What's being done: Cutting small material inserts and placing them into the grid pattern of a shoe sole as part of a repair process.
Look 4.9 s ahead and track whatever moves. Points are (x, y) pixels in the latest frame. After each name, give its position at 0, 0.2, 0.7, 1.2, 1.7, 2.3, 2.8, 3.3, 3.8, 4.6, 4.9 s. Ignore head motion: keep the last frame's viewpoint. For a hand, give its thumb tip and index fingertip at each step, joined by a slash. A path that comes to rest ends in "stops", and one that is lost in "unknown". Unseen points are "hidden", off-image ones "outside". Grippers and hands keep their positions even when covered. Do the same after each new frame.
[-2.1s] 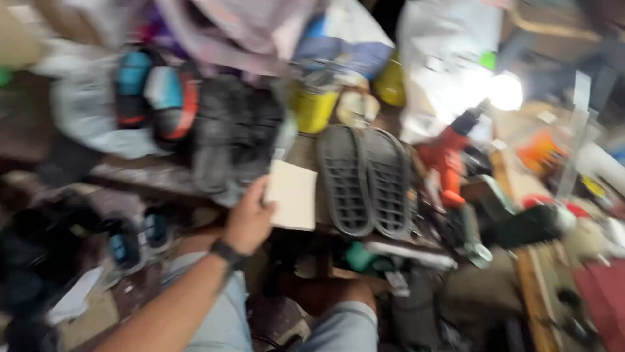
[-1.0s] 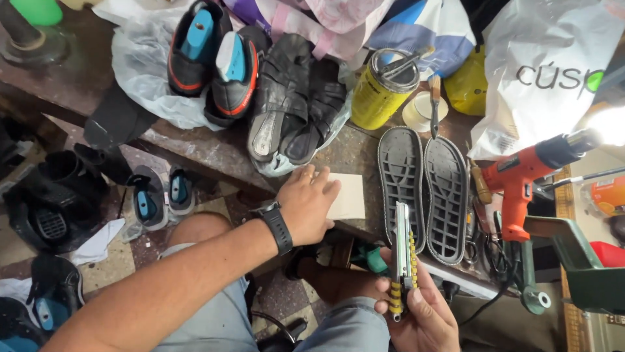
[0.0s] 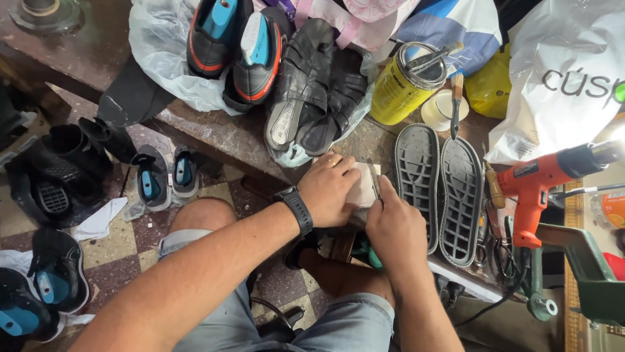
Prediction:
beige square sheet of material: (359, 186) (358, 187) (360, 187) (350, 175) (348, 116) (311, 109) stops
yellow and black utility knife: (377, 191) (373, 182) (376, 228) (381, 240) (410, 273) (431, 278) (364, 206) (361, 202) (358, 200) (371, 234) (471, 271)
beige strip of material: hidden hidden hidden (403, 193) (403, 193) (378, 181) (368, 186) stops
small beige insert: hidden hidden hidden hidden hidden hidden hidden hidden hidden (346, 182) (380, 196)
left hand: (355, 208)/(353, 180) (354, 207)/(353, 179) (356, 209)/(351, 180) (358, 203)/(344, 167) (356, 134)/(351, 94) (356, 184)/(357, 180) (344, 188)/(351, 170) (348, 184)/(347, 173) (349, 181)/(347, 172) (335, 180)/(350, 172) (394, 208)/(396, 209)
right hand: (376, 203)/(381, 178) (376, 195)/(374, 173) (379, 254)/(377, 221) (386, 269)/(387, 235) (408, 296)/(413, 258) (426, 295)/(441, 263) (362, 231)/(370, 203) (358, 230)/(368, 200) (355, 231)/(363, 201) (371, 269)/(382, 236) (463, 285)/(485, 270)

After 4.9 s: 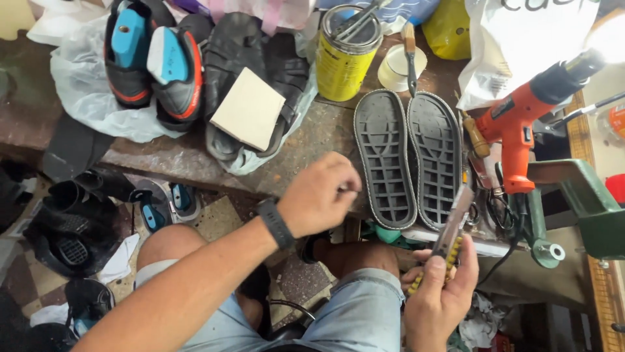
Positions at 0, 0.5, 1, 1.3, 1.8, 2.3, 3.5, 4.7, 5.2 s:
yellow and black utility knife: (446, 240) (450, 228) (448, 220) (447, 218) (456, 243) (338, 205) (328, 197) (387, 244) (447, 237)
small beige insert: (338, 181) (402, 190) (402, 187) stops
small beige insert: hidden hidden hidden hidden hidden hidden hidden (311, 171) (408, 202)
left hand: (352, 192)/(355, 192) (400, 187)/(401, 189) (382, 192)/(393, 196) (395, 196)/(390, 201) (349, 179)/(364, 154) (315, 186)/(312, 143) (314, 180)/(313, 143) (316, 178)/(328, 170) (405, 207)/(400, 203)
right hand: (438, 258)/(463, 235) (440, 237)/(434, 231) (435, 232)/(442, 221) (434, 232)/(440, 221) (443, 253)/(458, 236) (339, 237)/(344, 202) (329, 224)/(334, 191) (380, 266)/(398, 233) (439, 245)/(446, 230)

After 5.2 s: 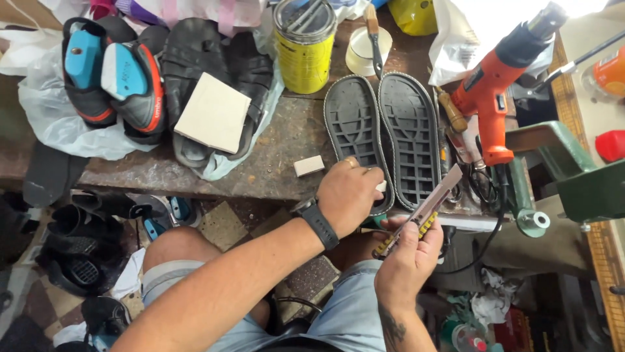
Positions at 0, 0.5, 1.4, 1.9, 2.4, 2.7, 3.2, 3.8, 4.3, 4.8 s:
yellow and black utility knife: (420, 217) (422, 211) (417, 213) (397, 244) (308, 194) (302, 189) (301, 185) (395, 229) (407, 213) (407, 209)
small beige insert: hidden hidden hidden hidden hidden hidden hidden (312, 156) (369, 159) (372, 161)
left hand: (380, 192)/(373, 188) (377, 188)/(372, 194) (381, 220)/(380, 186) (302, 172)/(301, 142) (295, 180)/(283, 123) (287, 172)/(279, 125) (289, 178)/(278, 124) (326, 159)/(327, 161) (366, 158)/(368, 161) (360, 161)/(364, 172)
right hand: (412, 226)/(419, 210) (411, 223)/(417, 206) (409, 222)/(406, 213) (387, 252)/(415, 224) (311, 225)/(314, 189) (304, 218)/(306, 183) (308, 222)/(305, 188) (385, 244)/(413, 214) (400, 224)/(431, 202) (401, 221)/(430, 199)

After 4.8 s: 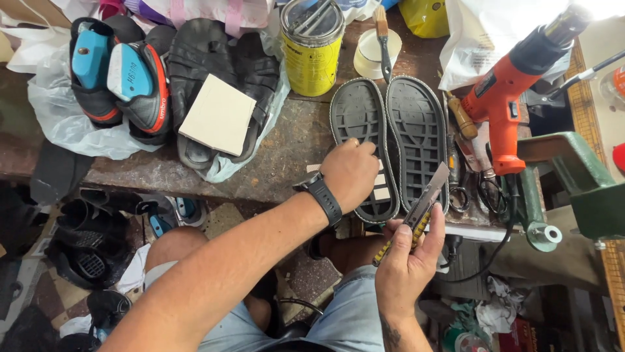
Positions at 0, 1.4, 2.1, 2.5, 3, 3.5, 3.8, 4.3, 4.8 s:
yellow and black utility knife: (414, 217) (312, 206) (302, 185) (304, 186) (384, 244) (420, 215) stops
beige strip of material: (313, 168) (301, 171) (303, 170) stops
small beige insert: hidden hidden hidden hidden (312, 181) (351, 190) (372, 195) stops
left hand: (367, 165)/(370, 176) (298, 185)/(292, 166) (290, 178)/(294, 183) (294, 177)/(292, 181) (320, 188)/(320, 179) (369, 196)/(362, 202) (357, 188)/(354, 204) (360, 205)/(352, 207) (348, 217)/(370, 197)
right hand: (407, 229)/(438, 207) (314, 235)/(319, 199) (312, 220)/(307, 187) (314, 225)/(309, 191) (371, 254)/(390, 223) (407, 230)/(438, 211) stops

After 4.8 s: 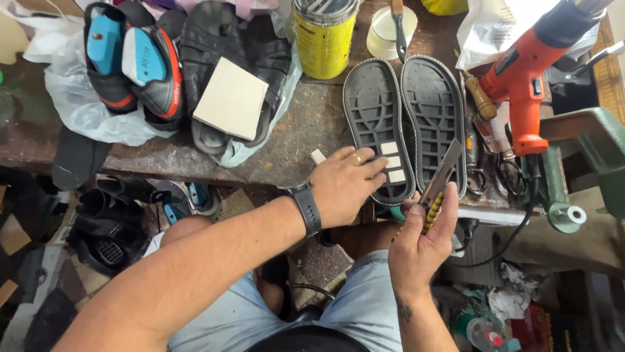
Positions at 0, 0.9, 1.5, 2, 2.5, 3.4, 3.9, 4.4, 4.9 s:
beige square sheet of material: (230, 99) (230, 99) (230, 99) (230, 99) (230, 99) (230, 99) (230, 99) (236, 81) (293, 127)
yellow and black utility knife: (434, 196) (424, 209) (425, 202) (429, 199) (429, 199) (427, 199) (427, 201) (434, 224) (400, 239)
beige strip of material: (318, 156) (320, 156) (352, 159) (380, 162) (378, 163) (376, 164) (378, 166) (374, 161) (374, 161)
left hand: (359, 197)/(382, 177) (311, 158)/(320, 158) (377, 158)/(370, 172) (361, 155)/(367, 165) (367, 160)/(372, 169) (363, 153)/(360, 164) (353, 176)/(373, 170) (263, 109)/(244, 76) (279, 166)/(273, 108)
right hand: (420, 206)/(452, 186) (414, 222)/(446, 199) (415, 218)/(447, 194) (418, 216)/(450, 192) (419, 217)/(450, 193) (417, 217)/(448, 194) (418, 216)/(448, 193) (423, 235)/(458, 208) (385, 246)/(421, 216)

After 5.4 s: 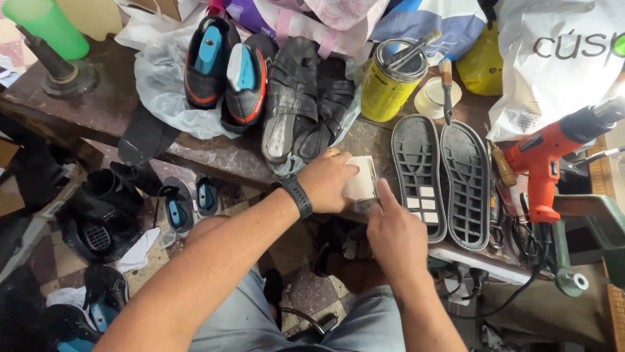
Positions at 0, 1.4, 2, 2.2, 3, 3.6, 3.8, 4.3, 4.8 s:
beige square sheet of material: (356, 179) (344, 170) (318, 119) (305, 124) stops
yellow and black utility knife: (376, 188) (369, 228) (394, 266) (400, 261) (375, 200) (369, 194) (369, 195) (375, 220) (410, 263)
beige strip of material: hidden (372, 179) (372, 179) (372, 179) (363, 184) (365, 183) (362, 182) (327, 173) (327, 173)
left hand: (353, 207)/(351, 181) (344, 190)/(339, 172) (328, 140)/(324, 111) (381, 172)/(363, 168) (360, 188)/(364, 170) (360, 189)/(365, 172) (361, 188)/(365, 170) (365, 192)/(397, 196) (384, 198)/(391, 199)
right hand: (377, 210)/(381, 185) (372, 258)/(374, 223) (393, 290)/(403, 257) (396, 283)/(410, 252) (371, 225)/(376, 196) (372, 222)/(374, 193) (371, 228)/(372, 197) (379, 258)/(382, 226) (414, 295)/(420, 259)

